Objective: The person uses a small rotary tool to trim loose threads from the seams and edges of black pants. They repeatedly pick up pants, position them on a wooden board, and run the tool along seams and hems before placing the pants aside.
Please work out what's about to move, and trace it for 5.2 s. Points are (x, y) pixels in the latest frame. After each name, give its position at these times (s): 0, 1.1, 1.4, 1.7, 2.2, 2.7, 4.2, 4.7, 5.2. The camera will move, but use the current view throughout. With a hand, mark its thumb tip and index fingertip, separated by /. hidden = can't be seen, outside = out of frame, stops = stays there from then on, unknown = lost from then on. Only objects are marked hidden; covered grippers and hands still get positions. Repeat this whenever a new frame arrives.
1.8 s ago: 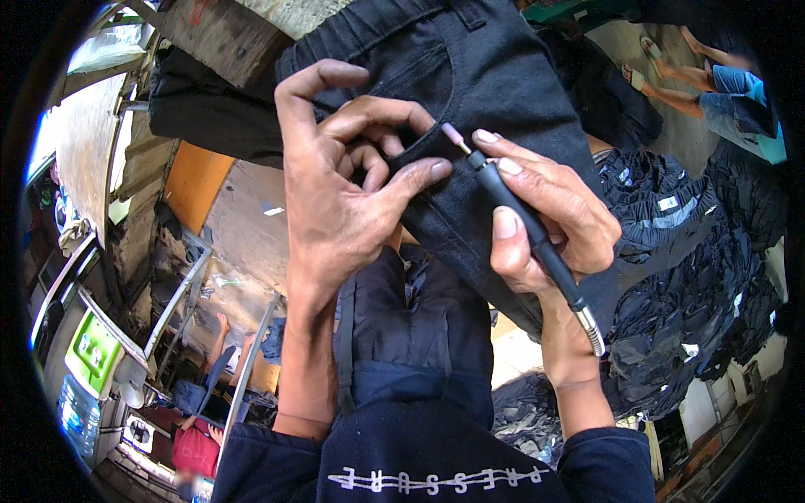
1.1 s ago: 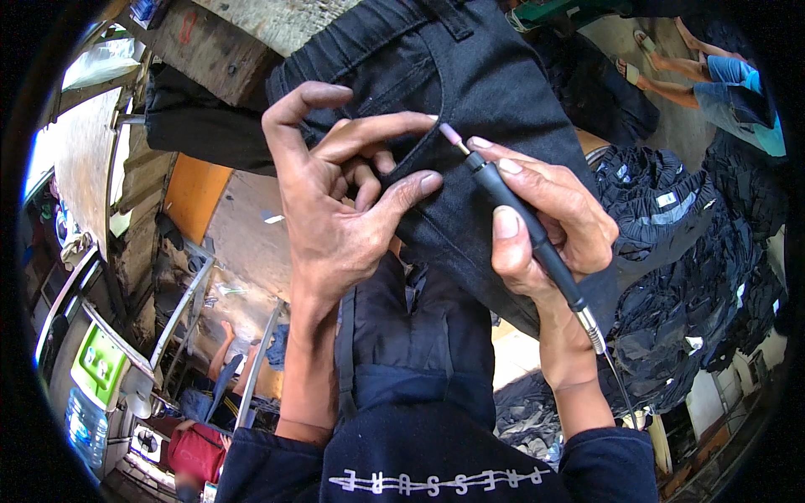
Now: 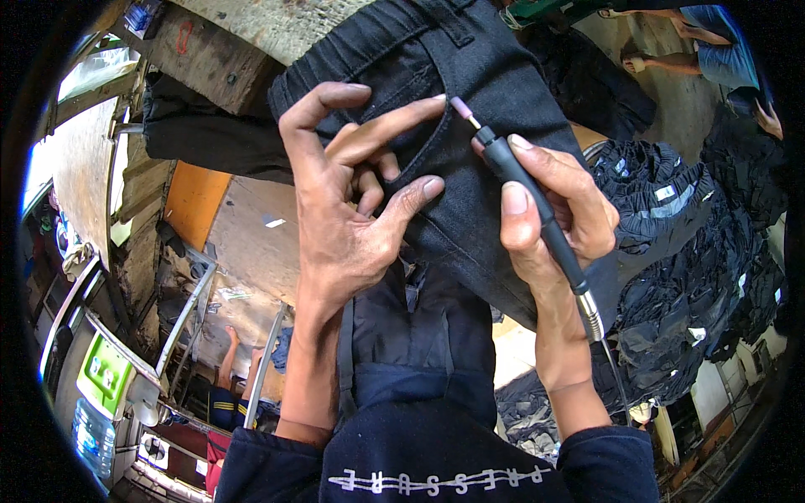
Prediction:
black rotary tool with pink tip: (535, 207) (622, 232) (622, 201) (622, 213) (609, 233) (612, 202) (591, 344) (576, 347) (575, 346)
plain black pants: (484, 113) (485, 176) (492, 183) (486, 190) (504, 191) (489, 177) (510, 236) (520, 254) (520, 256)
left hand: (443, 189)/(417, 104) (486, 235)/(429, 228) (505, 236)/(412, 223) (490, 230)/(397, 213) (390, 117)/(279, 127) (398, 66)/(368, 70) (539, 303)/(505, 256) stops
right hand: (503, 183)/(515, 149) (597, 207)/(602, 192) (583, 197)/(594, 179) (586, 195)/(602, 184) (593, 213)/(602, 200) (568, 183)/(595, 167) (582, 329)/(585, 314) (570, 335)/(569, 323) (571, 333)/(570, 321)

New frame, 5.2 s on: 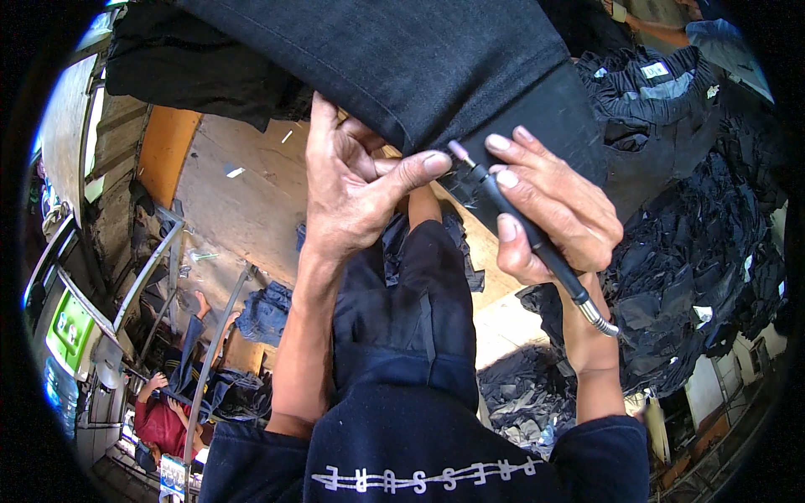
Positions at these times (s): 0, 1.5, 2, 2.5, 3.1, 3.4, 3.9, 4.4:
black rotary tool with pink tip: (528, 229) (542, 210) (553, 205) (528, 226) (576, 195) (575, 193) (569, 193) (581, 189)
plain black pants: (390, 57) (388, 63) (390, 61) (388, 62) (376, 41) (375, 38) stops
left hand: (442, 156)/(364, 62) (441, 156)/(358, 59) (439, 155)/(354, 60) (437, 157)/(353, 63) (450, 143)/(367, 67) (445, 140)/(359, 64) (443, 144)/(352, 63) (444, 141)/(346, 61)
right hand: (519, 205)/(504, 163) (540, 192)/(536, 148) (545, 184)/(547, 143) (520, 209)/(508, 168) (564, 178)/(563, 136) (561, 178)/(554, 135) (568, 176)/(564, 131) (573, 166)/(576, 123)

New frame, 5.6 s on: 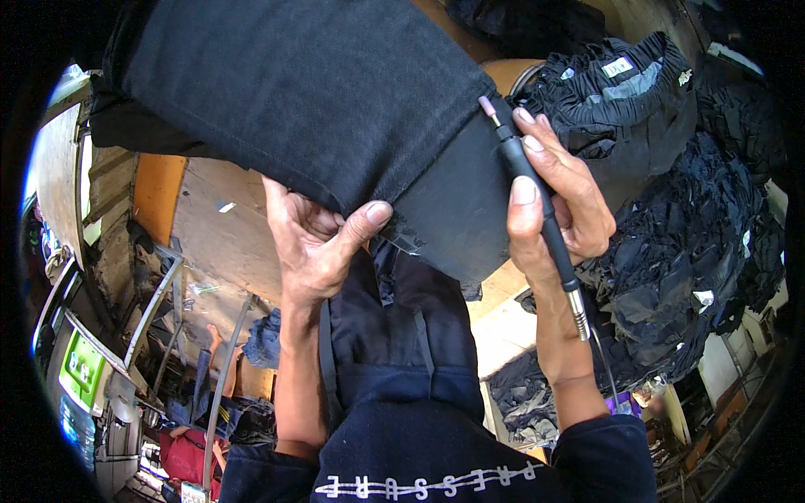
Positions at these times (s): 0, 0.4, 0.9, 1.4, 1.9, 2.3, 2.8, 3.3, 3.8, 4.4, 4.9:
black rotary tool with pink tip: (538, 201) (531, 211) (526, 220) (515, 229) (497, 244) (488, 256) (520, 226) (591, 186) (511, 117) (562, 219) (568, 306)
plain black pants: (302, 91) (306, 90) (309, 92) (314, 92) (317, 95) (317, 95) (322, 99) (277, 47) (310, 31) (339, 57) (396, 121)
left hand: (384, 202)/(282, 128) (383, 201)/(287, 122) (385, 200)/(291, 120) (380, 198)/(290, 119) (382, 197)/(294, 119) (382, 199)/(296, 119) (384, 202)/(289, 120) (362, 202)/(272, 150) unknown
right hand: (520, 177)/(528, 133) (518, 181)/(523, 141) (510, 192)/(513, 148) (501, 206)/(498, 166) (492, 225)/(475, 190) (482, 235)/(459, 204) (503, 206)/(506, 164) (587, 123)/(569, 95) (489, 72)/(493, 64) (572, 197)/(576, 178) (591, 280)/(603, 270)

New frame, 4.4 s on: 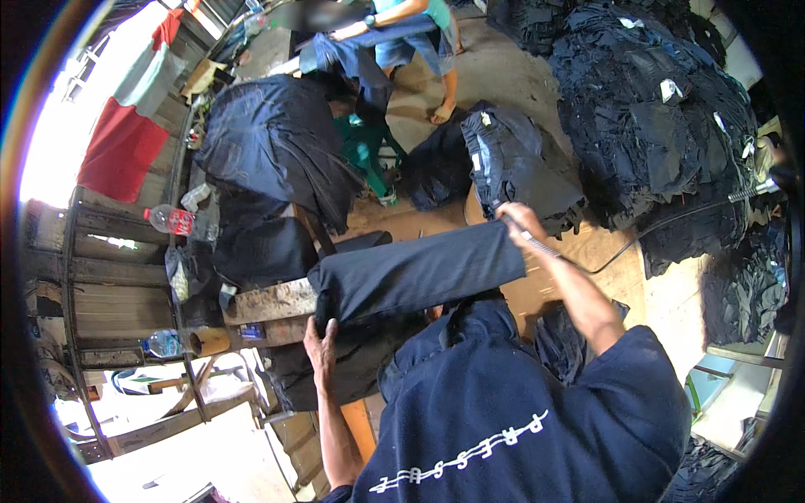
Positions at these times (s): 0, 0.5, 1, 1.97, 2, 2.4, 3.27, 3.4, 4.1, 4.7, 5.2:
black rotary tool with pink tip: (517, 228) (585, 237) (623, 223) (570, 296) (567, 298) (572, 252) (562, 213) (568, 246) (541, 290) (526, 269) (428, 247)
plain black pants: (415, 273) (460, 271) (553, 257) (316, 360) stops
black pants with white logo: (522, 166) (522, 166) (522, 166) (522, 166) (522, 166) (522, 166) (536, 198) (541, 217) (491, 258) (461, 252) (426, 277)
left hand: (337, 319)/(322, 311) (388, 247)/(373, 248) (504, 277)/(497, 278) (275, 398)/(259, 398) (276, 398)/(257, 399) (433, 374)/(425, 362) (510, 195)/(503, 158) (504, 213)/(513, 188) (451, 227)/(470, 212) (444, 282)/(413, 269) (350, 304)/(325, 298)
right hand: (510, 219)/(501, 216) (576, 217)/(572, 208) (611, 213)/(612, 208) (547, 286)/(550, 280) (548, 290)/(551, 284) (553, 244)/(557, 239) (551, 217)/(555, 199) (557, 247)/(562, 228) (521, 287)/(531, 270) (498, 270)/(507, 254) (418, 250)/(416, 235)

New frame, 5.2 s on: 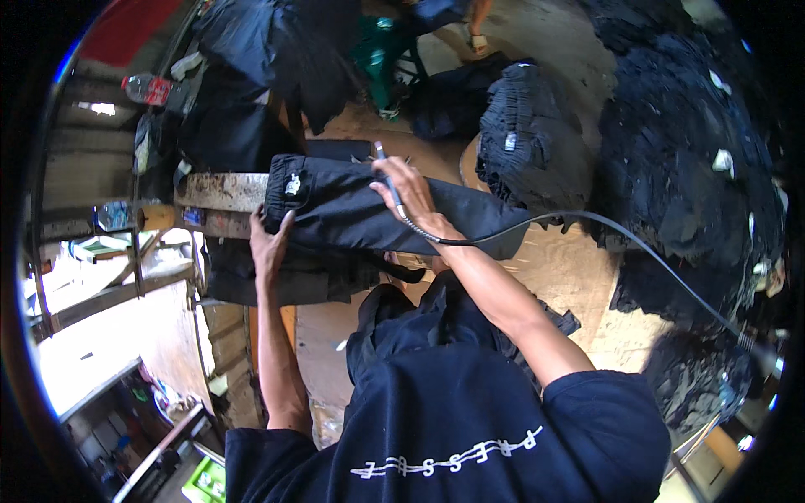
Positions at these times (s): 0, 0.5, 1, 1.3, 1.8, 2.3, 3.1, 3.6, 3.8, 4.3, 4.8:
black rotary tool with pink tip: (390, 184) (429, 181) (334, 211) (331, 217) (330, 219) (333, 217) (333, 212) (335, 209) (336, 207) (339, 204) (342, 201)
black pants with white logo: (384, 211) (376, 210) (361, 196) (352, 196) (356, 191) (356, 190) (354, 192) (354, 192) (353, 194) (352, 205) (352, 210)
left hand: (289, 215)/(268, 202) (330, 205)/(310, 180) (320, 216)/(295, 181) (317, 217)/(295, 182) (316, 217)/(294, 182) (319, 215)/(291, 182) stops
right hand: (378, 183)/(382, 166) (403, 168)/(405, 165) (327, 211)/(319, 196) (330, 216)/(316, 202) (328, 219)/(315, 205) (329, 217)/(317, 203) (328, 214)/(320, 198) (330, 210)/(323, 195) (331, 209)/(324, 194) (332, 205)/(327, 189) (332, 201)/(331, 187)

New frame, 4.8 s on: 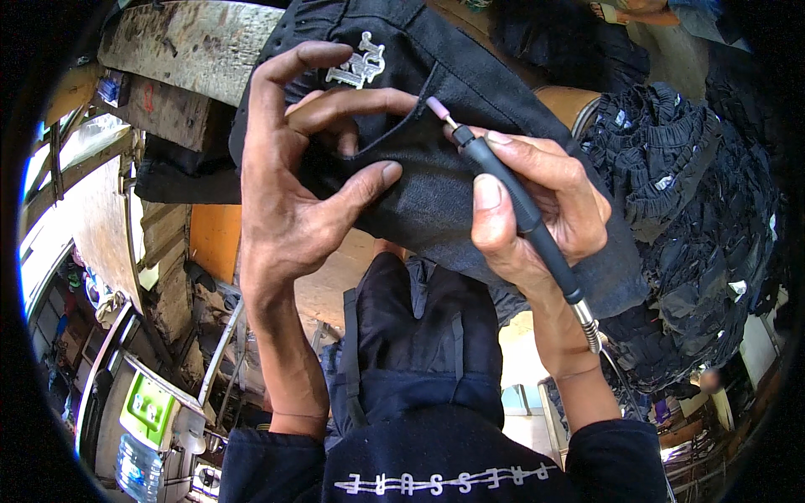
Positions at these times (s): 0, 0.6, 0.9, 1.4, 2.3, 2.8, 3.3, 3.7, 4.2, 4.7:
black rotary tool with pink tip: (516, 205) (518, 194) (525, 189) (645, 266) (570, 108) (497, 143) (504, 146) (515, 158) (525, 161) (537, 153)
black pants with white logo: (447, 157) (442, 165) (447, 168) (496, 181) (438, 158) (388, 148) (380, 147) (391, 155) (394, 157) (400, 158)
left hand: (401, 174)/(335, 51) (402, 176)/(340, 50) (403, 174)/(348, 49) (402, 185)/(239, 93) (325, 65)/outside (363, 4)/outside (372, 6)/outside (370, 5)/outside (373, 8)/outside (371, 13)/outside
right hand: (474, 173)/(495, 139) (477, 164)/(501, 126) (476, 154)/(498, 121) (640, 210)/(633, 183) (487, 52)/(512, 26) (453, 120)/(456, 86) (458, 119)/(455, 83) (470, 137)/(468, 99) (485, 137)/(482, 99) (502, 119)/(506, 76)

